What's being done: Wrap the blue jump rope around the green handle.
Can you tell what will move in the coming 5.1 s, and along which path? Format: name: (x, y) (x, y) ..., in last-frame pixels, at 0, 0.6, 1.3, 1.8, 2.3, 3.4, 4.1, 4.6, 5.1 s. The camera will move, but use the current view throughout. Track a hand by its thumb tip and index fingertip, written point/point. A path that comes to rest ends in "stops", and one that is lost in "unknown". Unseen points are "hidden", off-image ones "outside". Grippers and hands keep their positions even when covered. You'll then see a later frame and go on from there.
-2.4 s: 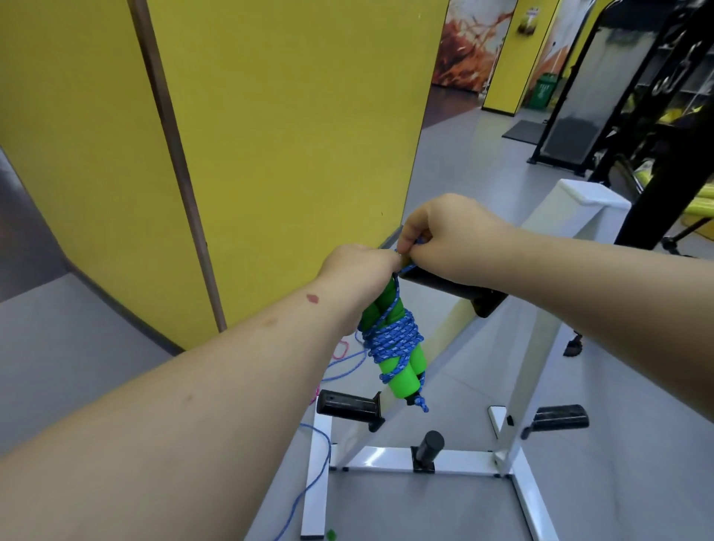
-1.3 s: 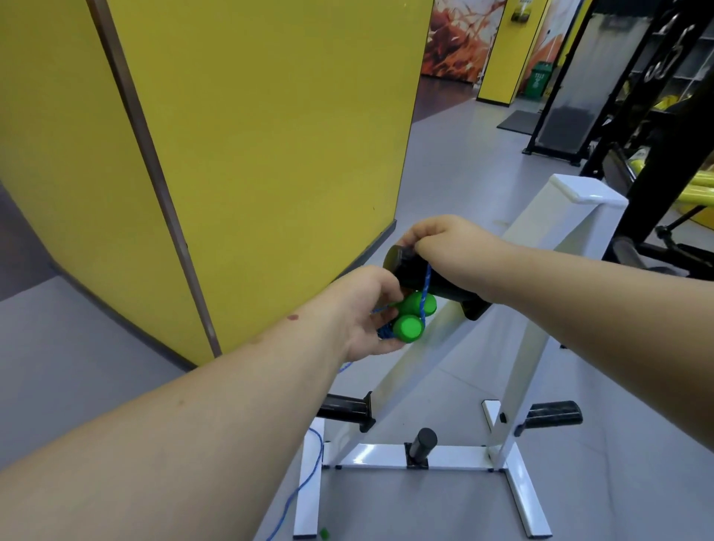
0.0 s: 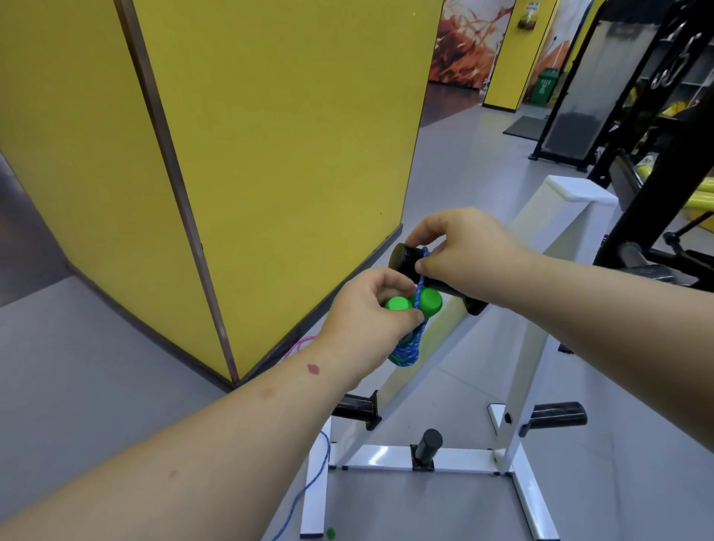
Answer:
blue jump rope with green handles: (411, 323) (418, 331) (414, 302) (405, 324) (422, 335) (442, 341) (444, 352) (446, 357) (444, 345)
left hand: (418, 314)/(415, 289) (416, 293)/(429, 278) (424, 312)/(411, 297) (389, 305)/(407, 288) (431, 275)/(400, 288) (426, 283)/(424, 287) unknown
right hand: (425, 257)/(408, 244) (411, 270)/(425, 266) (420, 282)/(434, 279) (418, 278)/(436, 271) (425, 278)/(440, 275) (443, 281)/(448, 264) (469, 295)/(485, 259) (470, 298)/(493, 266) (473, 307)/(486, 273)

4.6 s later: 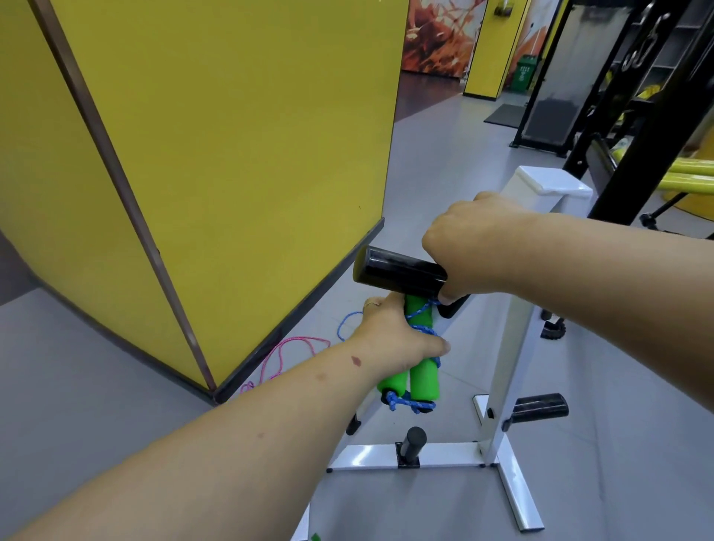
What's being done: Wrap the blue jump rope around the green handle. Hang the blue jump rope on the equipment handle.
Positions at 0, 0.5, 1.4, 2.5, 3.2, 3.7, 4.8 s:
blue jump rope with green handles: (419, 355) (417, 343) (407, 335) stops
blue jump rope with green handles: (344, 323) (344, 323) (344, 323) (344, 323) outside (103, 520) (6, 530)
left hand: (451, 343)/(425, 309) (449, 343)/(421, 309) (150, 418)/(118, 320) outside outside outside/(93, 499) outside
right hand: (434, 295)/(454, 262) (436, 305)/(448, 268) (193, 401)/(206, 310) outside outside outside/(68, 511) outside

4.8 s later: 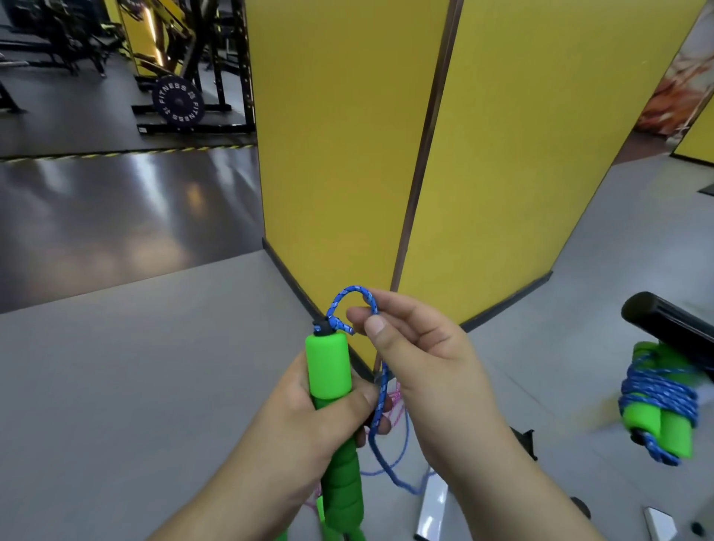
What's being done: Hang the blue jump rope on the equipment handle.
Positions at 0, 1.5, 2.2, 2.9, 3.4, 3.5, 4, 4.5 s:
blue jump rope with green handles: (336, 402) (319, 379) (340, 380) (305, 369) (291, 365) (282, 364) (311, 349) (273, 348)
left hand: (385, 397)/(366, 383) (363, 352)/(356, 345) (385, 371)/(374, 357) (357, 336)/(337, 346) (326, 331)/(327, 331) (325, 316)/(308, 320) (343, 346)/(335, 332) (333, 316)/(310, 320)
right hand: (371, 324)/(362, 300) (366, 342)/(342, 348) (358, 336)/(353, 325) (345, 362)/(360, 366) (361, 356)/(363, 347) (362, 361)/(372, 359) (378, 349)/(363, 344) (397, 328)/(385, 324)

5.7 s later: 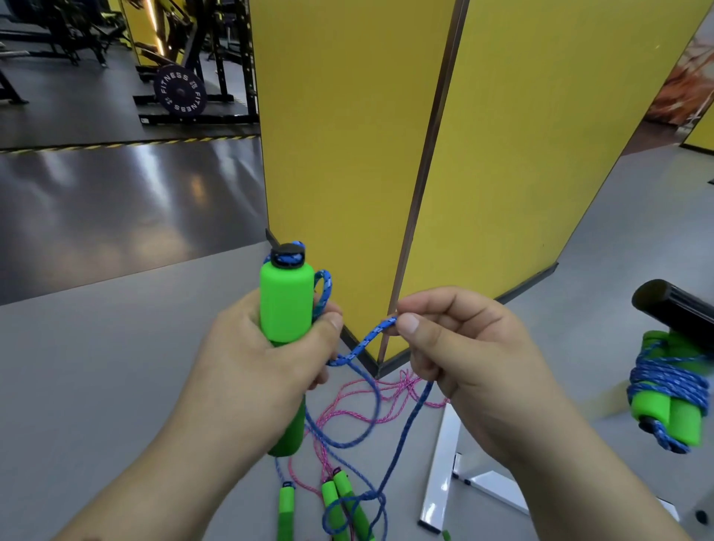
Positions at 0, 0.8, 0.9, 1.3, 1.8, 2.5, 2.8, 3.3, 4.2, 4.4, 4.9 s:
blue jump rope with green handles: (289, 329) (291, 340) (261, 338) (290, 341) (289, 328) (246, 319) (309, 346) (248, 317) (255, 317) (290, 337) (334, 365)
left hand: (344, 311)/(339, 303) (359, 309)/(337, 322) (293, 280)/(289, 301) (347, 314)/(346, 314) (333, 310)/(328, 314) (296, 294)/(298, 307) (364, 329)/(354, 345) (302, 288)/(297, 305) (303, 292)/(295, 302) (351, 323)/(331, 306) (374, 353)/(374, 359)
right hand: (394, 326)/(393, 314) (372, 338)/(362, 324) (384, 342)/(371, 335) (364, 347)/(376, 337) (382, 346)/(381, 332) (409, 322)/(397, 311) (366, 341)/(380, 342) (371, 371)/(373, 364) (399, 358)/(389, 343) (397, 325)/(379, 298) (396, 317)/(397, 272)

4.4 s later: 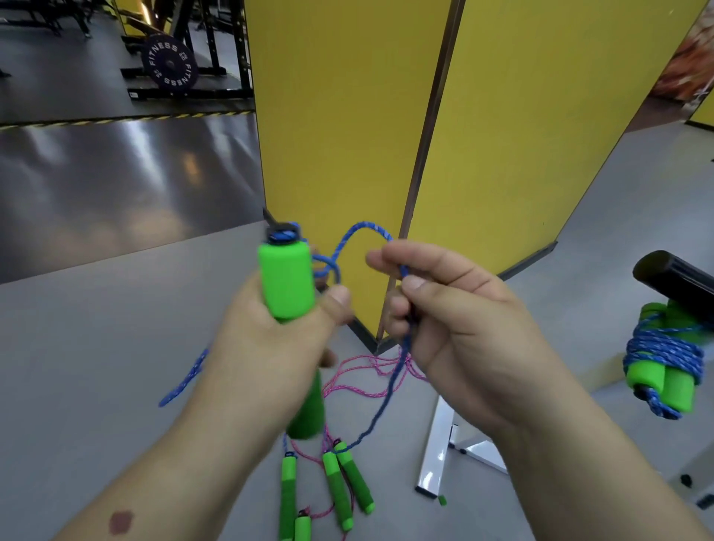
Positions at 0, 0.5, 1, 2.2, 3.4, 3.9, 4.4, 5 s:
blue jump rope with green handles: (291, 303) (336, 332) (306, 350) (320, 347) (306, 337) (330, 355) (306, 341) (296, 333)
left hand: (353, 289)/(332, 273) (376, 321)/(376, 326) (362, 299)/(346, 305) (372, 320)/(375, 319) (360, 304)/(363, 302) (385, 335)/(389, 338) (378, 303)/(359, 293) (358, 288)/(349, 283)
right hand: (399, 292)/(382, 263) (398, 284)/(399, 239) (344, 337)/(339, 349) (373, 299)/(352, 328) (372, 310)/(358, 334) (399, 277)/(384, 286) (374, 309)/(370, 323) (349, 348)/(341, 356)

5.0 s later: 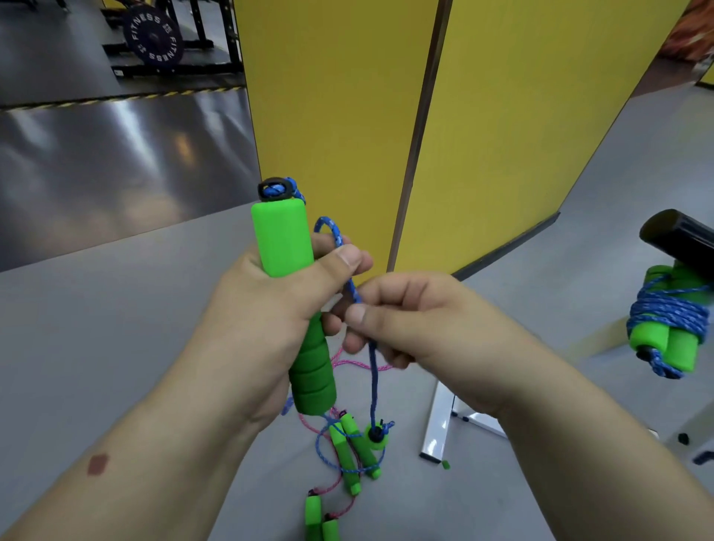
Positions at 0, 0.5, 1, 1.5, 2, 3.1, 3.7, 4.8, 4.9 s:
blue jump rope with green handles: (296, 299) (298, 301) (331, 318) (351, 329) (388, 342) (337, 512) hidden hidden hidden
left hand: (357, 250)/(348, 247) (357, 256)/(345, 254) (398, 297)/(399, 293) (382, 280)/(377, 266) (431, 349)/(429, 335) (542, 533)/(487, 438) unknown
right hand: (350, 314)/(342, 322) (359, 280)/(339, 314) (383, 243)/(361, 262) (392, 252)/(377, 257) (448, 226)/(442, 247) (430, 106)/(408, 228) unknown

